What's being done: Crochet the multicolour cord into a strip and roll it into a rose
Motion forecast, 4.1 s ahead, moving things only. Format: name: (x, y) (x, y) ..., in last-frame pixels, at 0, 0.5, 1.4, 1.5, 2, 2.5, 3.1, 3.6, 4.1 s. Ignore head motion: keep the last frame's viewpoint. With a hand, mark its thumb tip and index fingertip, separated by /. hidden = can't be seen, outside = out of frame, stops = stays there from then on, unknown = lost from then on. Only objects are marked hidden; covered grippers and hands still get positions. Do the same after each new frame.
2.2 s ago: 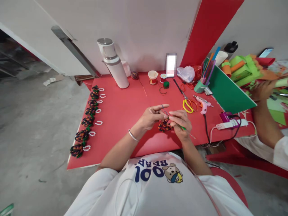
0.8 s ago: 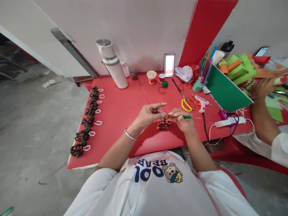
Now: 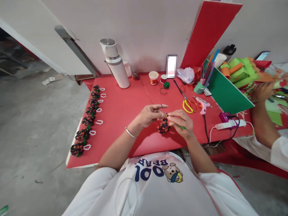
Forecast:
green-handled crochet hook: (180, 126) (180, 120) (187, 125) (189, 125) (181, 124) (187, 126) (183, 120) (186, 120) (188, 118)
left hand: (166, 116)/(167, 107) (169, 117)/(171, 107) (169, 117)/(170, 108) (169, 117)/(170, 109) (172, 116)/(170, 104) (168, 119)/(170, 109) (173, 118)/(172, 108) (171, 119)/(170, 111) (168, 117)/(169, 113)
right hand: (169, 123)/(167, 119) (174, 117)/(170, 115) (176, 125)/(173, 121) (177, 126)/(174, 122) (173, 119)/(170, 116) (175, 125)/(173, 121) (178, 119)/(173, 116) (178, 119)/(173, 117) (176, 120)/(173, 119)

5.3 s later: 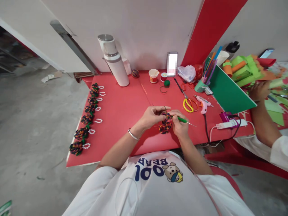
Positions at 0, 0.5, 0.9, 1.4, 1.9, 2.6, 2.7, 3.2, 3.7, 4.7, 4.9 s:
green-handled crochet hook: (180, 119) (177, 126) (182, 126) (190, 123) (177, 126) (191, 118) (190, 116) (181, 125) (188, 115) (188, 117) (184, 116)
left hand: (168, 119)/(171, 109) (173, 115)/(171, 107) (169, 117)/(170, 109) (166, 119)/(169, 112) (173, 114)/(170, 104) (166, 119)/(170, 112) (167, 119)/(170, 111) (174, 118)/(172, 105) (167, 117)/(170, 110) (166, 117)/(167, 111) (169, 115)/(171, 107)
right hand: (174, 115)/(170, 115) (170, 120)/(169, 116) (171, 124)/(169, 119) (178, 124)/(174, 120) (171, 119)/(169, 114) (181, 120)/(176, 118) (182, 119)/(176, 118) (174, 118)/(172, 114) (177, 119)/(173, 117) (177, 118)/(173, 119) (176, 114)/(173, 113)

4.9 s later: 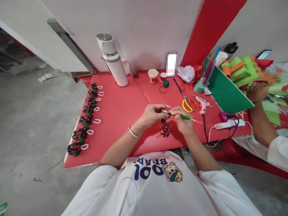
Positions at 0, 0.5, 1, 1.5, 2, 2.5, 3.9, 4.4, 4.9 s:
green-handled crochet hook: (183, 117) (175, 126) (188, 125) (181, 125) (187, 124) (190, 117) (188, 117) (180, 129) (187, 115)
right hand: (176, 115)/(172, 114) (169, 119)/(168, 115) (175, 125)/(172, 121) (172, 119)/(170, 115) (175, 123)/(172, 120) (183, 119)/(176, 118) (177, 120)/(174, 119) (169, 123)/(168, 120) (181, 116)/(175, 118)

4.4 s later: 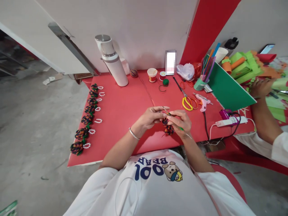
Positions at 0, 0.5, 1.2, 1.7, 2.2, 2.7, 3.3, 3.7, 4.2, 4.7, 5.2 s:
green-handled crochet hook: (179, 127) (185, 112) (181, 121) (188, 114) (179, 122) (178, 126) (187, 124) (190, 118) (180, 124) (186, 113) (176, 126)
right hand: (168, 121)/(166, 117) (179, 113)/(173, 115) (171, 121)/(168, 116) (179, 116)/(174, 116) (171, 117)/(167, 114) (170, 119)/(168, 115) (175, 123)/(172, 119) (182, 119)/(177, 118) (172, 117)/(171, 113) (177, 116)/(174, 116) (167, 119)/(166, 116)

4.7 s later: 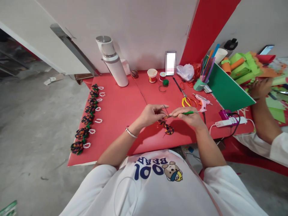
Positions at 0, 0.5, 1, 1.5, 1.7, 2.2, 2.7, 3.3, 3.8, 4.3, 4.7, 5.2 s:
green-handled crochet hook: (186, 113) (175, 126) (186, 114) (180, 121) (180, 122) (176, 124) (183, 121) (187, 115) (176, 123) (184, 118) (189, 114) (181, 120)
left hand: (167, 117)/(169, 108) (168, 112)/(168, 105) (166, 116)/(168, 109) (168, 114)/(168, 104) (169, 114)/(169, 104) (171, 114)/(168, 102) (166, 117)/(168, 105) (163, 120)/(169, 110) (171, 114)/(168, 103) (167, 116)/(168, 107) (164, 119)/(167, 111) (173, 118)/(172, 108)
right hand: (177, 116)/(173, 116) (167, 119)/(165, 116) (176, 116)/(172, 117) (172, 117)/(169, 114) (172, 117)/(169, 114) (169, 118)/(169, 113) (173, 120)/(170, 117) (178, 117)/(174, 116) (169, 116)/(168, 112) (174, 118)/(171, 114) (179, 117)/(175, 115) (173, 116)/(171, 113)

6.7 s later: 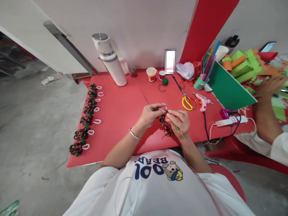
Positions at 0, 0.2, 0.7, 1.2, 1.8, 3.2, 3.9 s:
green-handled crochet hook: (176, 126) (180, 125) (183, 115) (182, 119) (178, 120) (182, 113) (188, 113)
left hand: (167, 112)/(167, 106) (166, 114)/(167, 108) (166, 114)/(169, 108) (171, 111)/(168, 104) (170, 110)/(164, 97) (163, 106)/(164, 98) (151, 104)/(151, 104)
right hand: (167, 119)/(166, 116) (169, 121)/(167, 116) (178, 113)/(173, 113) (175, 114)/(171, 112) (171, 115)/(168, 111) (173, 109)/(170, 109) (181, 111)/(178, 113)

